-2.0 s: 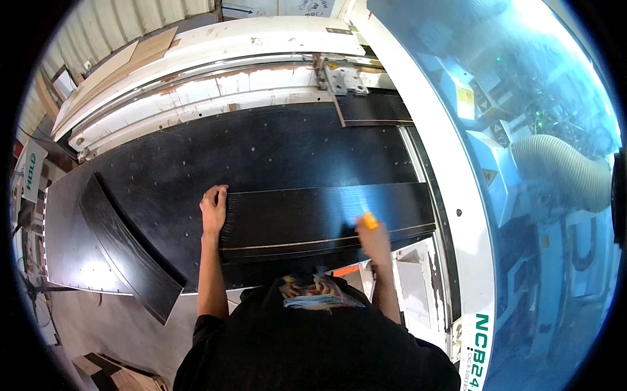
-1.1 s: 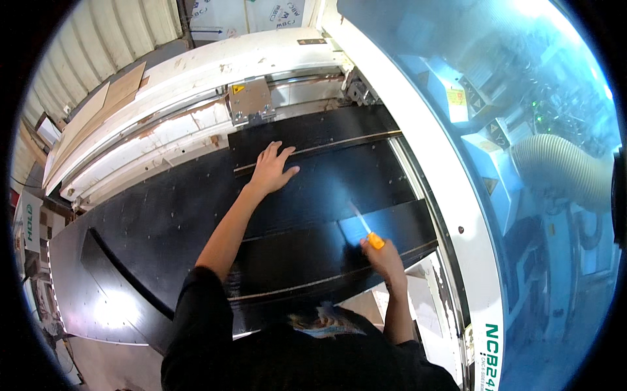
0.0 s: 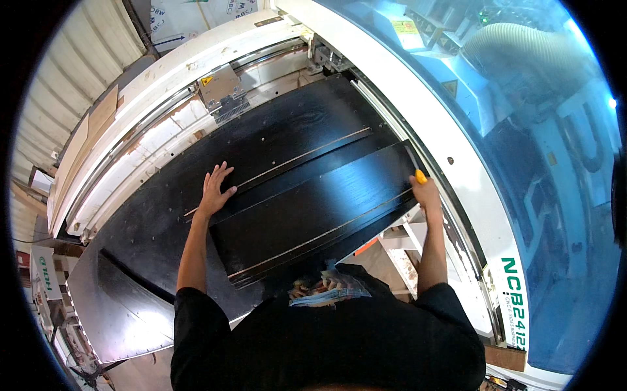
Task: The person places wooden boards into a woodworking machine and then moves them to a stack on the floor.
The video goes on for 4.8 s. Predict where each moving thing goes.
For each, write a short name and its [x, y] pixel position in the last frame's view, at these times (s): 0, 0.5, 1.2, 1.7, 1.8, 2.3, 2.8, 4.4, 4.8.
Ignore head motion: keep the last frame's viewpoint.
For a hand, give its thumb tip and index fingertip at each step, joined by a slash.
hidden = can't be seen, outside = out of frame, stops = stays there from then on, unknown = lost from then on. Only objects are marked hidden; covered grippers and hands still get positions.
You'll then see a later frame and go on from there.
yellow air blow gun: [420, 176] [437, 227] [440, 237] stops
black grooved wooden board: [272, 152] [270, 151] [260, 153] [258, 153] [245, 163] [182, 244] [162, 297] [143, 312] [143, 312]
black grooved wooden board: [315, 210] [315, 210] [315, 210] [315, 210] [315, 210] [315, 210] [315, 210] [280, 118] [288, 107]
left hand: [235, 189]/[232, 169] [219, 197]/[209, 179] [201, 218]/[184, 211] [193, 215]/[187, 211] [176, 226]/[173, 219] [138, 298]/[142, 301] [170, 318]/[160, 328] [232, 170]/[222, 152] [250, 151]/[240, 136]
right hand: [410, 175]/[419, 183] [430, 220]/[433, 222] [400, 163]/[403, 156] [346, 115]/[362, 109] [342, 111]/[350, 112] [253, 184]/[257, 173] [240, 333]/[235, 329] [314, 121]/[312, 105] [330, 109]/[331, 93]

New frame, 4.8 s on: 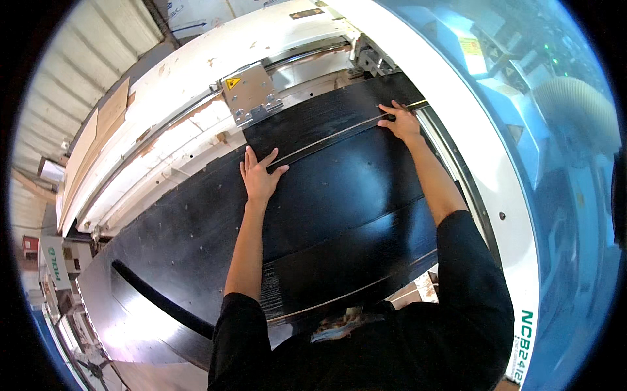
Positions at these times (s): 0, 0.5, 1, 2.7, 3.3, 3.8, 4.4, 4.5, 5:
yellow air blow gun: [474, 285] [474, 285] [474, 285] [474, 285] [474, 285] [474, 285] [472, 272] [469, 270] [449, 271]
black grooved wooden board: [333, 119] [332, 115] [328, 121] [395, 121] stops
left hand: [286, 168]/[276, 149] [292, 164]/[265, 138] [285, 164]/[255, 150] unknown
right hand: [379, 124]/[381, 105] [355, 134]/[382, 111] [361, 133]/[389, 110] unknown

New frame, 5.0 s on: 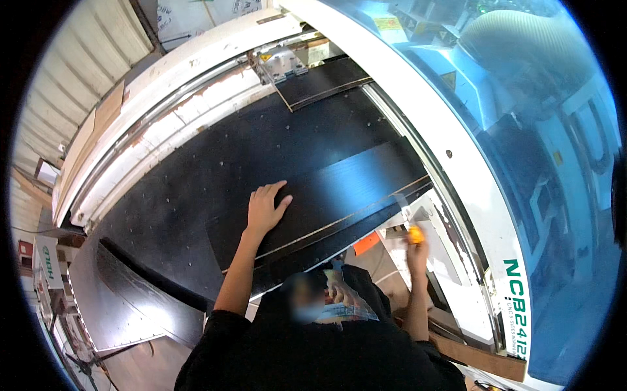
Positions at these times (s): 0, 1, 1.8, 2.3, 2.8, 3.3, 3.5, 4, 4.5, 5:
yellow air blow gun: [415, 233] [429, 233] [387, 318] [395, 308] [386, 315] [377, 321] [378, 304] [381, 286] [407, 243] [363, 314]
left hand: [289, 198]/[284, 182] [283, 189]/[282, 184] stops
right hand: [407, 239]/[410, 231] [419, 233]/[420, 233] [380, 307]/[379, 309] [387, 299]/[388, 303] [371, 312]/[373, 316] [366, 310]/[370, 314] [372, 303]/[375, 308] [376, 284]/[380, 289] [403, 238]/[404, 240] [360, 315]/[361, 319]

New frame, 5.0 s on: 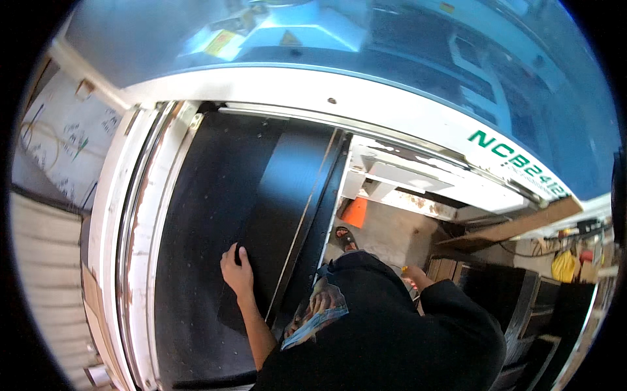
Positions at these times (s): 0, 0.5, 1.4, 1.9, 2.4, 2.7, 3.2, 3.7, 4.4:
yellow air blow gun: [405, 269] [391, 238] [377, 264] [381, 267] [388, 275] [387, 268] [388, 238] [342, 210] [311, 217]
left hand: [241, 249]/[235, 244] [240, 249]/[233, 244] [239, 246]/[231, 241] [239, 245]/[231, 239] [240, 248]/[231, 241] [241, 248]/[232, 241] [245, 247]/[236, 242] [247, 245]/[240, 241] [246, 236]/[242, 234]
right hand: [400, 274]/[405, 276] [388, 247]/[392, 247] [378, 273]/[382, 270] [383, 276]/[385, 275] [389, 284]/[392, 281] [388, 275]/[392, 273] [382, 238]/[388, 238] [338, 221]/[344, 219] [311, 235]/[318, 231]

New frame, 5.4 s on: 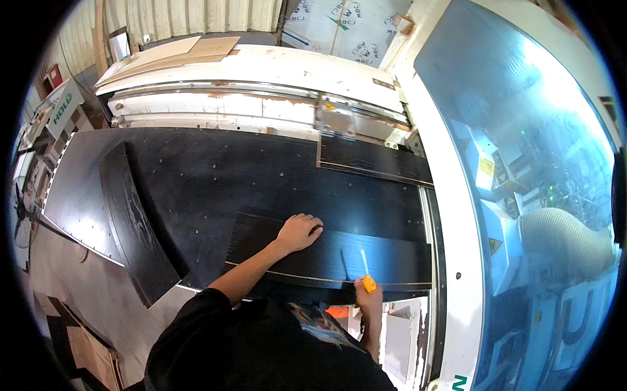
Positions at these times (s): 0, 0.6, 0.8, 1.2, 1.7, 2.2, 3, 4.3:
yellow air blow gun: [368, 282] [358, 288] [385, 282] [401, 299] [351, 294] [424, 321] [414, 337] [414, 337]
black grooved wooden board: [382, 161] [382, 161] [382, 161] [382, 161] [369, 158] [334, 181] [300, 190] [161, 219]
left hand: [320, 230]/[319, 226] [320, 230]/[319, 228] [319, 231]/[318, 228] [333, 200]/[337, 183] [329, 173]/[328, 157] [270, 190]/[274, 172] [218, 196]/[205, 180] [163, 226]/[146, 212]
right hand: [356, 280]/[358, 286] [347, 285]/[349, 290] [373, 281]/[374, 287] [387, 296]/[387, 303] [338, 293]/[340, 301] [421, 315]/[424, 319] [384, 226]/[394, 218] [269, 248]/[268, 246]

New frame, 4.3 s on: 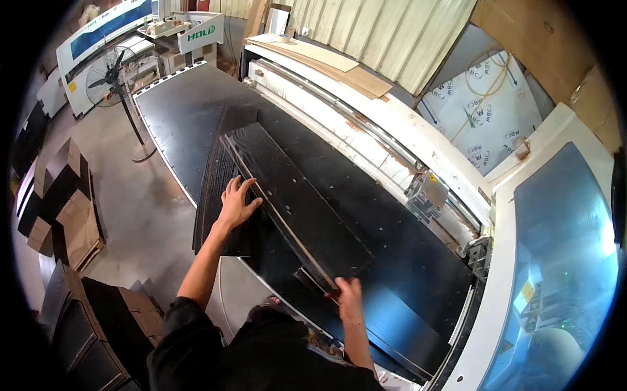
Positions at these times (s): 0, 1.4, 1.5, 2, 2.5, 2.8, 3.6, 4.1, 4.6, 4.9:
black grooved wooden board: [294, 203] [224, 168] [229, 164] [253, 163] stops
black grooved wooden board: [377, 318] [375, 315] [377, 315] [407, 259] [430, 248] [435, 252] [437, 251] stops
left hand: [258, 201]/[250, 179] [210, 184]/[196, 172] [207, 181]/[192, 170] [340, 229]/[345, 208] [374, 226]/[380, 207] [388, 231]/[392, 215] [395, 236]/[397, 209] [398, 239]/[394, 212] stops
right hand: [341, 278]/[339, 277] [364, 346]/[377, 334] [365, 341]/[378, 328] [402, 286]/[413, 275] [428, 267]/[438, 259] [439, 273]/[451, 274] [429, 265]/[450, 273] [431, 269]/[452, 277] [431, 271]/[453, 277] unknown

